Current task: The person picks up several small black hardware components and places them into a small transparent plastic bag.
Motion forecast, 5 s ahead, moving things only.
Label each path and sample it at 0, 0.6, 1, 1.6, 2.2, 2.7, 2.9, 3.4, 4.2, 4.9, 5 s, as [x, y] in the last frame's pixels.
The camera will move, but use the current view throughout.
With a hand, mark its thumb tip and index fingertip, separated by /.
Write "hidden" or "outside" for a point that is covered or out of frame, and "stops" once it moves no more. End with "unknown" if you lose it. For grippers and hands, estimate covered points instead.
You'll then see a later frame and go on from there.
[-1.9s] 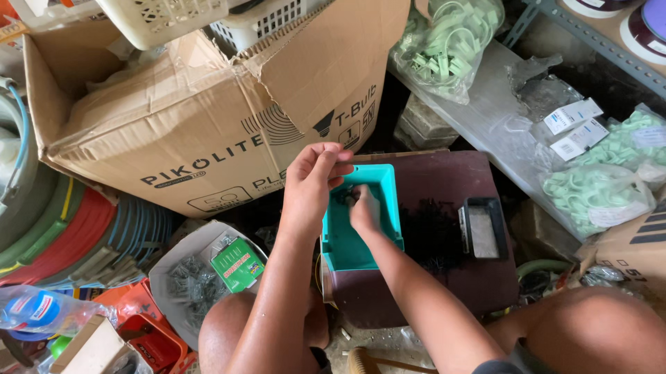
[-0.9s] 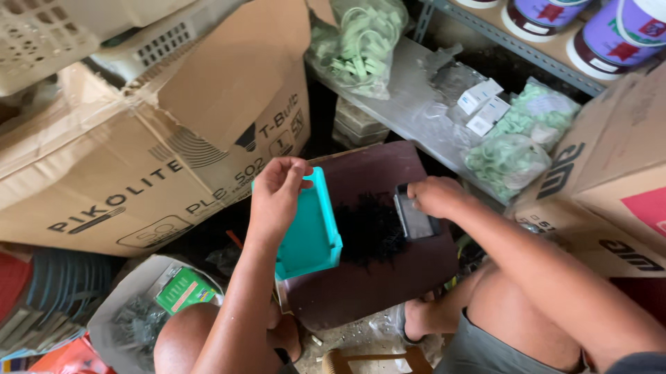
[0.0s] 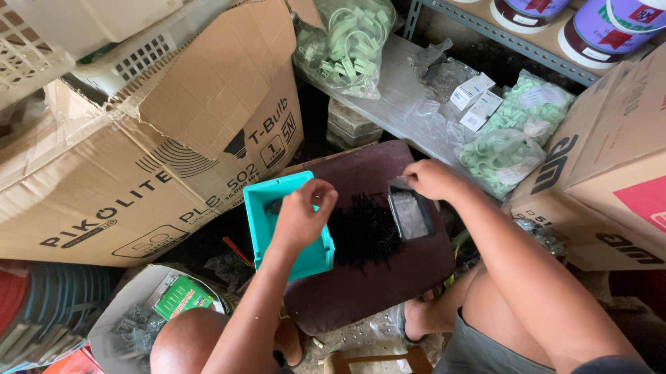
small transparent plastic bag: [402, 185] [358, 209] [349, 215] [348, 204] [345, 203] [344, 201] [343, 201] [347, 202] [343, 201] [335, 194] [335, 194]
small black screw: hidden hidden hidden hidden hidden hidden hidden [366, 163] [348, 180] hidden hidden
left hand: [334, 195]/[333, 190] [352, 213]/[347, 203] [351, 215]/[347, 214] [343, 200]/[345, 205] [338, 194]/[343, 201] [337, 194]/[342, 199] [336, 193]/[341, 198] [342, 195]/[345, 201] [342, 197]/[342, 201] [341, 189]/[339, 192] [341, 188]/[339, 191]
right hand: [405, 181]/[403, 185] [371, 192]/[366, 193] [358, 206]/[361, 211] [378, 219]/[373, 217] [376, 217]/[377, 216] [370, 198]/[372, 200] [371, 187]/[365, 189] [369, 171]/[366, 157] [357, 177]/[355, 171] [359, 183]/[353, 175] [357, 186]/[352, 177]

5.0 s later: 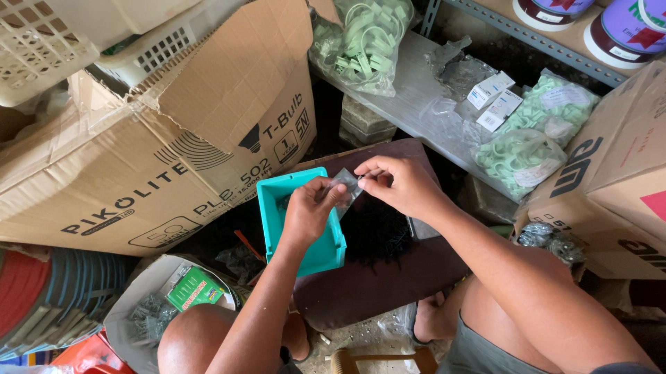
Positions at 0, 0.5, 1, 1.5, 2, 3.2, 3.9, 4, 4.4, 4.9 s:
small transparent plastic bag: [344, 190] [348, 190] [345, 192] [346, 180] [342, 178] [335, 176] stops
left hand: [349, 185]/[346, 188] [351, 188]/[350, 187] [345, 185]/[347, 188] [342, 184]/[345, 178] [331, 179]/[342, 173] [313, 171]/[326, 166] stops
right hand: [365, 184]/[359, 174] [366, 181]/[361, 174] [359, 188]/[358, 183] [364, 186]/[364, 180] [364, 183]/[364, 178] [368, 179]/[366, 179] [379, 229]/[377, 228] [381, 226]/[379, 226] [371, 201]/[364, 184] [378, 161]/[377, 152]

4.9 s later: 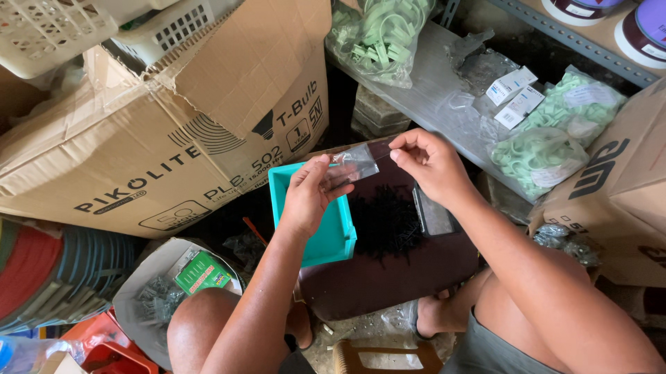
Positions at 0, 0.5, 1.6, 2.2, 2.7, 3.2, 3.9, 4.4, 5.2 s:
small transparent plastic bag: [352, 166] [353, 166] [355, 167] [361, 174] [355, 167] [363, 175] [360, 167] [364, 172] [360, 174]
left hand: [326, 158]/[338, 157] [329, 158]/[342, 158] [335, 159]/[348, 159] [343, 167]/[357, 167] [334, 160]/[347, 162] [347, 172]/[357, 165] [352, 183]/[356, 162] [352, 186]/[359, 167] [341, 169]/[352, 165]
right hand: [394, 153]/[393, 144] [391, 158]/[388, 151] [376, 182]/[374, 170] [366, 198]/[364, 181] [373, 187]/[370, 175] [370, 191]/[364, 171] stops

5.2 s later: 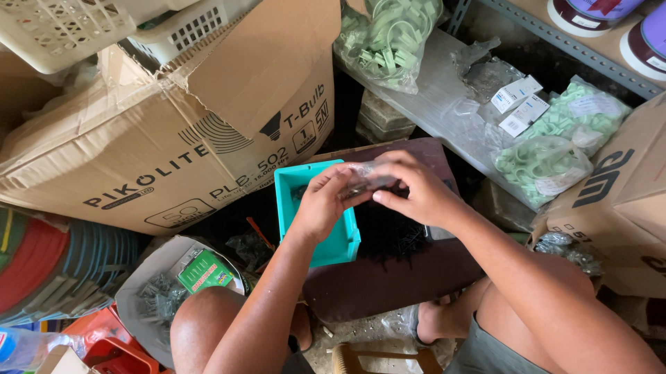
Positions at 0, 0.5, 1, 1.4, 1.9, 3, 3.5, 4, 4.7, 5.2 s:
small transparent plastic bag: [367, 177] [367, 177] [359, 170] [355, 168] [354, 169] [351, 166] [352, 166] [358, 169] [359, 171] [360, 174]
small black screw: hidden hidden hidden hidden hidden [386, 189] [389, 170] [393, 159] hidden hidden
left hand: [348, 170]/[359, 167] [350, 171]/[361, 169] [335, 160]/[349, 158] [331, 158]/[344, 157] [330, 160]/[344, 158] [327, 158]/[340, 155] [327, 158]/[340, 156] [333, 160]/[346, 157] [340, 163]/[352, 162] [344, 165]/[358, 164]
right hand: [376, 197]/[370, 174] [374, 199]/[371, 177] [397, 164]/[386, 157] [388, 216]/[389, 214] [394, 208]/[385, 205] [393, 189]/[389, 185] [393, 177]/[389, 147] [406, 152]/[405, 143] [383, 173]/[377, 163] [376, 186]/[365, 170]

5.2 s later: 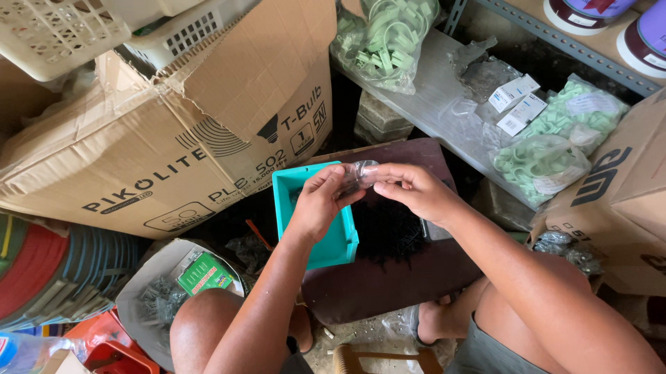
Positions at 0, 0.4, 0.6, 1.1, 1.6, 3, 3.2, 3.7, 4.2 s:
small transparent plastic bag: [357, 176] [359, 174] [361, 175] [368, 172] [373, 162] [372, 162] [373, 161] [372, 171] [361, 165]
left hand: [340, 167]/[355, 166] [340, 165]/[354, 165] [340, 166]/[353, 166] [318, 156]/[319, 144] [297, 190]/[298, 170] [333, 294]/[339, 255] [326, 307]/[333, 264] [346, 155]/[368, 153] [329, 151]/[345, 155]
right hand: [373, 187]/[362, 172] [375, 186]/[368, 173] [373, 192]/[367, 176] [382, 175]/[372, 174] [393, 166]/[384, 163] [393, 167]/[383, 165] [393, 164]/[379, 165] [381, 172]/[373, 169] [395, 156]/[385, 162]

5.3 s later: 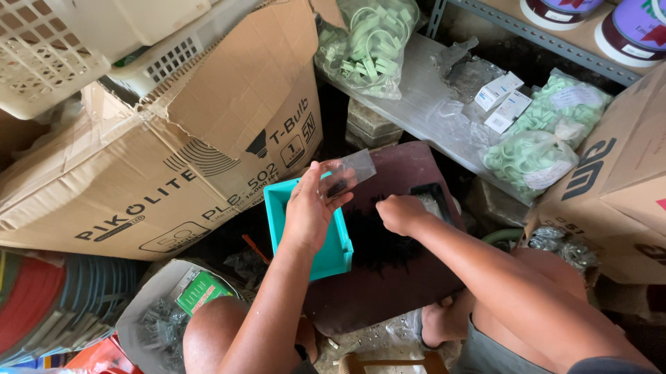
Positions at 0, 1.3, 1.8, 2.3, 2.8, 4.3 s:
left hand: [315, 163]/[336, 163] [309, 166]/[329, 169] [311, 164]/[331, 166] [319, 168]/[340, 167] [328, 174]/[340, 166] [305, 165]/[327, 166]
right hand: [384, 214]/[386, 219] [378, 166]/[380, 156] [367, 174]/[358, 168] [357, 183]/[346, 175] [358, 189]/[347, 169] [388, 154]/[379, 162]

